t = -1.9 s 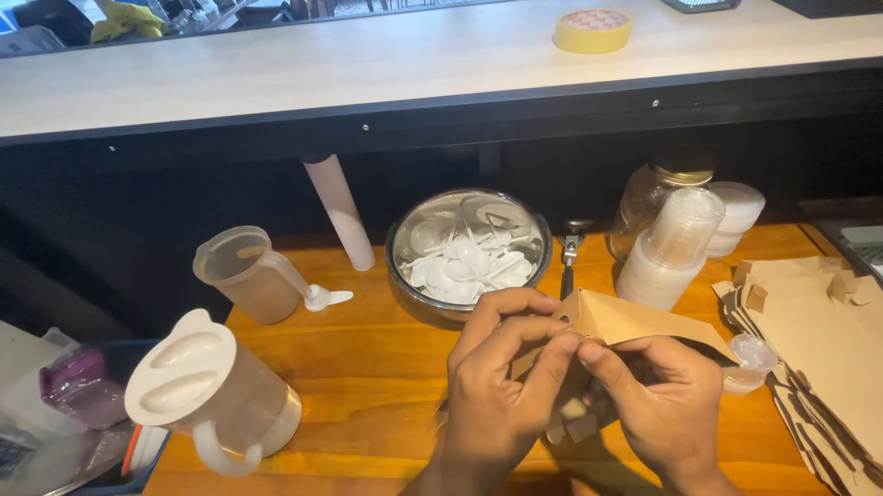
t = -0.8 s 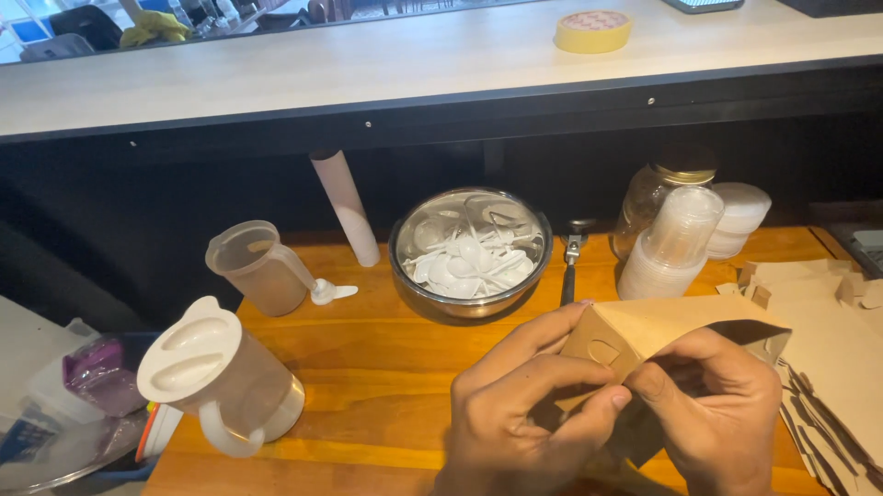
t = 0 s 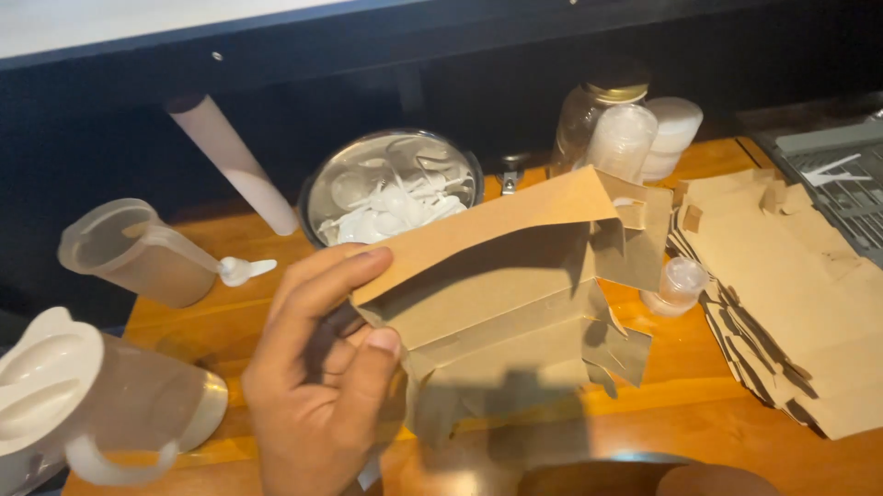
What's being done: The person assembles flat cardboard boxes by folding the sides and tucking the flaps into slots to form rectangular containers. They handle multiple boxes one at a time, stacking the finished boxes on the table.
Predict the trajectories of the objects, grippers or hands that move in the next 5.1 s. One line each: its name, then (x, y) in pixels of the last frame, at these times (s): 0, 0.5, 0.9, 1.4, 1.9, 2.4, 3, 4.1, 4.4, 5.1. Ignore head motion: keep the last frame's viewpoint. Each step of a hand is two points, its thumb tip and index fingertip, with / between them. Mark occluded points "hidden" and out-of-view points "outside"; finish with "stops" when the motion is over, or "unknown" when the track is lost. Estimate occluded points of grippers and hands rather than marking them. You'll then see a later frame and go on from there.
brown cardboard box: (504, 296) (497, 321) (496, 331) (502, 316) (405, 319) (389, 325) (384, 338) (366, 351) (414, 358) (452, 288)
left hand: (385, 327)/(380, 269) (382, 355)/(371, 296) (361, 369)/(369, 306) (456, 343)/(438, 285) (487, 344)/(485, 333) (489, 344)/(483, 328) (481, 348)/(479, 338) (458, 370)/(459, 375) (449, 379)/(439, 361) (482, 482)/(444, 261)

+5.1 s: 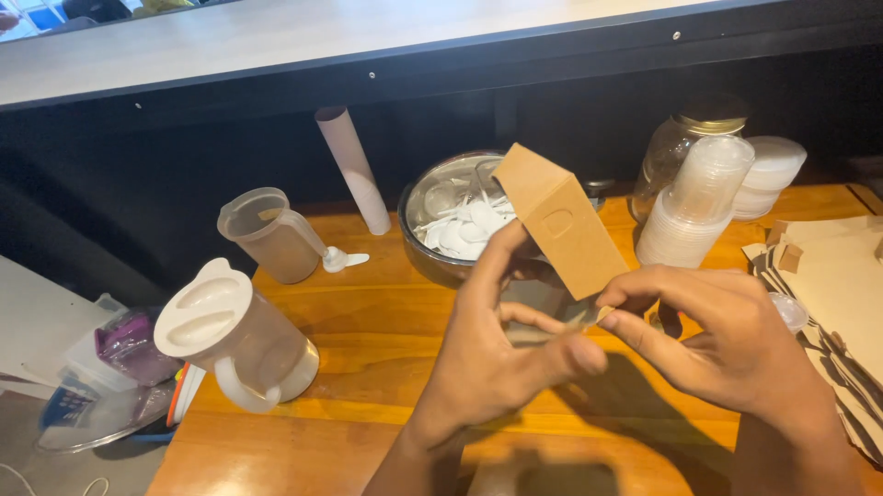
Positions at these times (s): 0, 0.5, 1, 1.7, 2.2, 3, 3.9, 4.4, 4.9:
brown cardboard box: (566, 241) (556, 266) (534, 280) (525, 282) (522, 275) (513, 261) (485, 263) (495, 266) (578, 277)
left hand: (602, 348)/(562, 218) (513, 295)/(530, 277) (594, 305)/(571, 257) (593, 307)/(574, 271) (602, 302)/(580, 276) (573, 272)/(547, 281) (555, 265)/(549, 273) (564, 272)/(544, 258) (639, 380)/(639, 309)
right hand: (605, 318)/(607, 313) (669, 328)/(689, 305) (642, 286)/(636, 264) (635, 272)/(673, 242) (630, 264)/(686, 230) (608, 349)/(607, 319) (594, 286)/(605, 280) (587, 291)/(602, 299) (655, 254)/(690, 232)

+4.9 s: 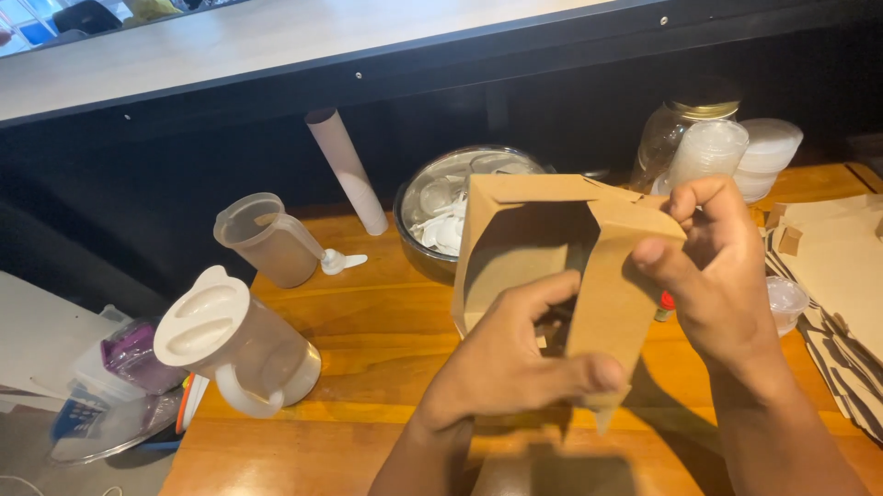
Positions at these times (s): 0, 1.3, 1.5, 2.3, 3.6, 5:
brown cardboard box: (566, 269) (501, 218) (522, 218) (578, 259) (575, 266) (551, 304)
left hand: (625, 370)/(628, 298) (572, 275)/(531, 230) (603, 317)/(563, 231) (569, 260)/(572, 264) (585, 267)/(583, 247) (526, 234)/(506, 216)
right hand: (641, 243)/(677, 219) (614, 297)/(575, 267) (602, 287)/(598, 284) (620, 268)/(628, 269) (613, 257)/(622, 268) (564, 325)/(564, 277)

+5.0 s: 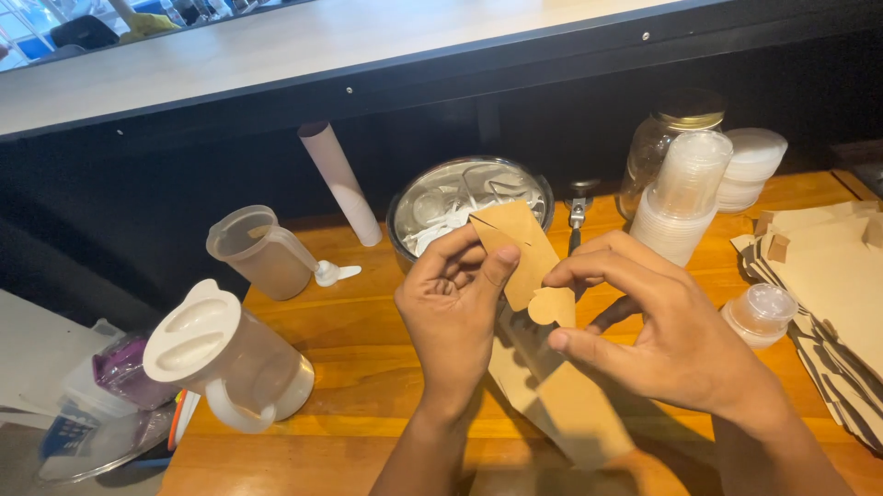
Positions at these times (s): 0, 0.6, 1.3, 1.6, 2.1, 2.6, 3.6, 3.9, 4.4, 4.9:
brown cardboard box: (538, 317) (531, 261) (527, 254) (533, 254) (540, 279) (579, 290) (562, 318) (558, 317) (547, 322) (544, 326)
left hand: (512, 247)/(492, 229) (537, 263)/(536, 261) (541, 265)/(539, 260) (556, 273)/(552, 258) (557, 271)/(551, 259) (623, 377)/(604, 361) (521, 354)/(480, 291) (516, 353)/(478, 293) (500, 345)/(470, 291) (502, 345)/(480, 294)
right hand: (551, 338)/(551, 289) (580, 275)/(600, 288) (580, 273)/(590, 270) (585, 268)/(595, 268) (616, 250)/(606, 233) (652, 263)/(632, 183) (622, 326)/(631, 264) (617, 329)/(625, 267) (597, 342)/(620, 271) (576, 354)/(609, 283)

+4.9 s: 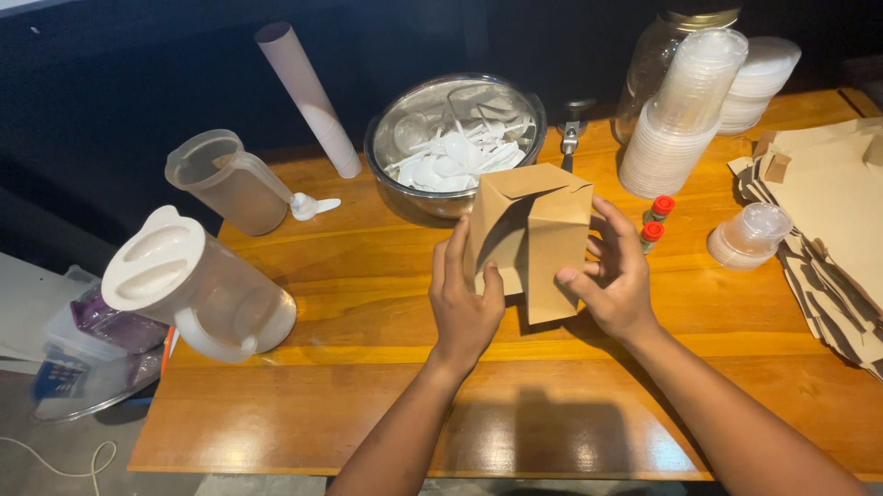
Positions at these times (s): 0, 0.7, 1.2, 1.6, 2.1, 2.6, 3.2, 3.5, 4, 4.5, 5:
brown cardboard box: (531, 240) (552, 236) (557, 240) (568, 244) (588, 245) (446, 292) (362, 321) (348, 324) stops
brown cardboard box: (832, 209) (832, 209) (832, 209) (832, 209) (832, 209) (832, 209) outside outside outside (628, 217) (596, 247)
left hand: (486, 266)/(462, 210) (507, 292)/(492, 219) (530, 304)/(508, 229) (540, 312)/(534, 245) (590, 337)/(552, 252) (479, 353)/(432, 291) (416, 334)/(368, 296) (546, 304)/(529, 263) (869, 453)/(741, 220) (608, 241)/(583, 199) (535, 198)/(528, 184)
right hand: (563, 273)/(601, 199) (601, 240)/(611, 188) (593, 247)/(613, 186) (589, 251)/(616, 188) (612, 254)/(627, 211) (590, 326)/(561, 263) (822, 278)/(841, 287) outside outside (736, 192)/(681, 151) (653, 179)/(688, 135)

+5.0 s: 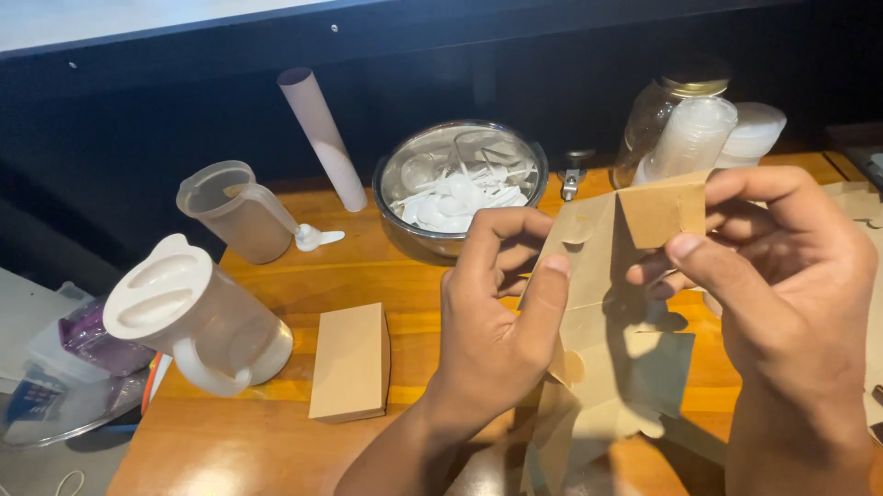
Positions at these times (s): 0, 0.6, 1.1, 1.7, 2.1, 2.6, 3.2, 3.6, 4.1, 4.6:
brown cardboard box: (614, 303) (631, 247) (644, 246) (651, 231) (664, 233) (642, 228) (663, 191) (653, 220) (625, 207) (560, 219)
left hand: (558, 256)/(551, 240) (558, 237)/(560, 229) (565, 237)/(572, 238) (576, 238)/(579, 227) (585, 243)/(586, 225) (596, 259)/(583, 211) (568, 236)/(557, 166) (532, 232)/(523, 176) (655, 289)/(608, 231) (579, 240)/(572, 250)
right hand: (668, 240)/(701, 201) (613, 240)/(623, 242) (610, 250)/(619, 253) (619, 242)/(606, 254) (594, 242)/(594, 256) (594, 240)/(590, 244) (614, 246)/(560, 220) (758, 159)/(771, 144) (710, 194)/(747, 193) (624, 234)/(638, 236)

